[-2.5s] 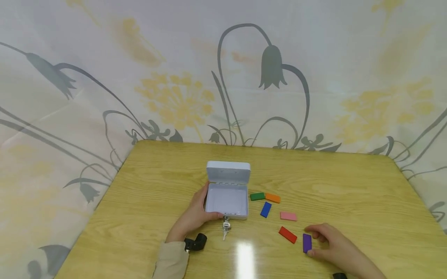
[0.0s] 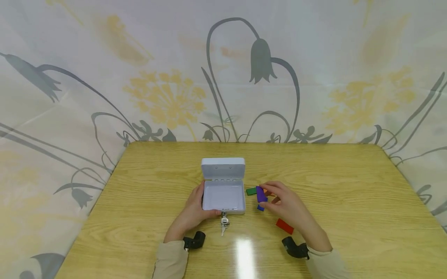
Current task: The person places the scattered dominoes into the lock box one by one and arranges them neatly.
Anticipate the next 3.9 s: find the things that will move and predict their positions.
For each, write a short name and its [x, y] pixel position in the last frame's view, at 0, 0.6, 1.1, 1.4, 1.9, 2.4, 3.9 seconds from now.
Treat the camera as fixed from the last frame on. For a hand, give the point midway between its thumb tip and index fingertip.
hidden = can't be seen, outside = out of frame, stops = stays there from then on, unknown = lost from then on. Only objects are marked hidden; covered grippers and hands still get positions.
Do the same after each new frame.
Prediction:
purple domino: [261, 194] [247, 187] [233, 187] [226, 186] [217, 188] [212, 191] [209, 194]
right hand: [261, 194] [247, 188] [233, 188] [227, 187] [218, 189] [213, 192] [212, 193]

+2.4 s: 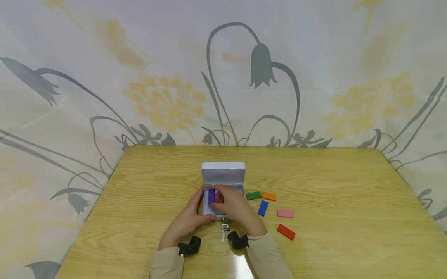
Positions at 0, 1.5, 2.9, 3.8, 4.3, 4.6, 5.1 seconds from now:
right hand: [213, 197] [212, 197] [212, 199] [211, 199] [212, 197] [213, 194] [232, 197]

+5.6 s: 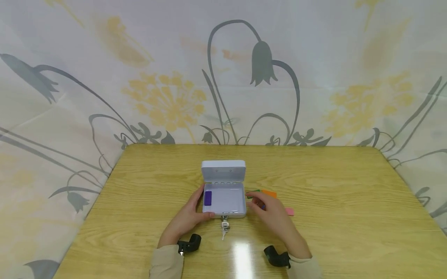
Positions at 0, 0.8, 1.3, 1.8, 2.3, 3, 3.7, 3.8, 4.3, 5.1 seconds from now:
pink domino: [289, 211] [289, 211] [289, 211] [289, 211] [284, 211] [285, 208] [285, 207] [285, 207] [278, 204] [257, 201]
right hand: [249, 199] [282, 195] [292, 200] [286, 204] [283, 205] [284, 204] [286, 208] [286, 208] [277, 203] [261, 200]

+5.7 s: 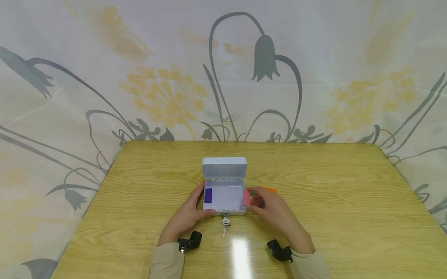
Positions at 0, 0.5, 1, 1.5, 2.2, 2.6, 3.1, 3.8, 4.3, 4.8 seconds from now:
pink domino: [247, 198] [237, 192] [228, 189] [224, 189] [219, 189] [218, 190] [216, 192] stops
right hand: [248, 198] [239, 193] [230, 190] [225, 190] [221, 189] [219, 191] [218, 194] stops

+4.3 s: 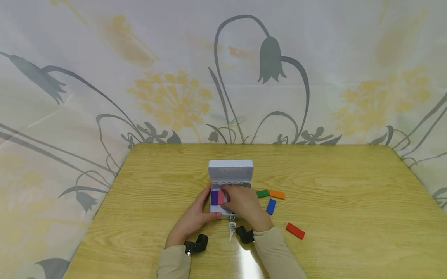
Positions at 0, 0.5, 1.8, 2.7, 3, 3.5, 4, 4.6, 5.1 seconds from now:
right hand: [224, 199] [224, 200] [237, 187] [260, 184] [263, 185] [269, 192] [277, 198] [290, 220] [294, 225]

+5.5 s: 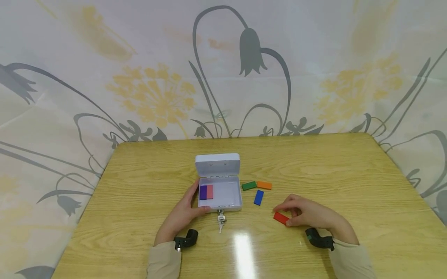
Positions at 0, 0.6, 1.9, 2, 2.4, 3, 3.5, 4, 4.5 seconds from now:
red domino: [281, 219] [279, 213] [278, 207] [278, 206] [275, 201] [269, 196] [259, 193] [251, 191] [240, 185]
right hand: [281, 215] [277, 211] [278, 207] [278, 206] [274, 201] [270, 196] [260, 194] [252, 191] [241, 186]

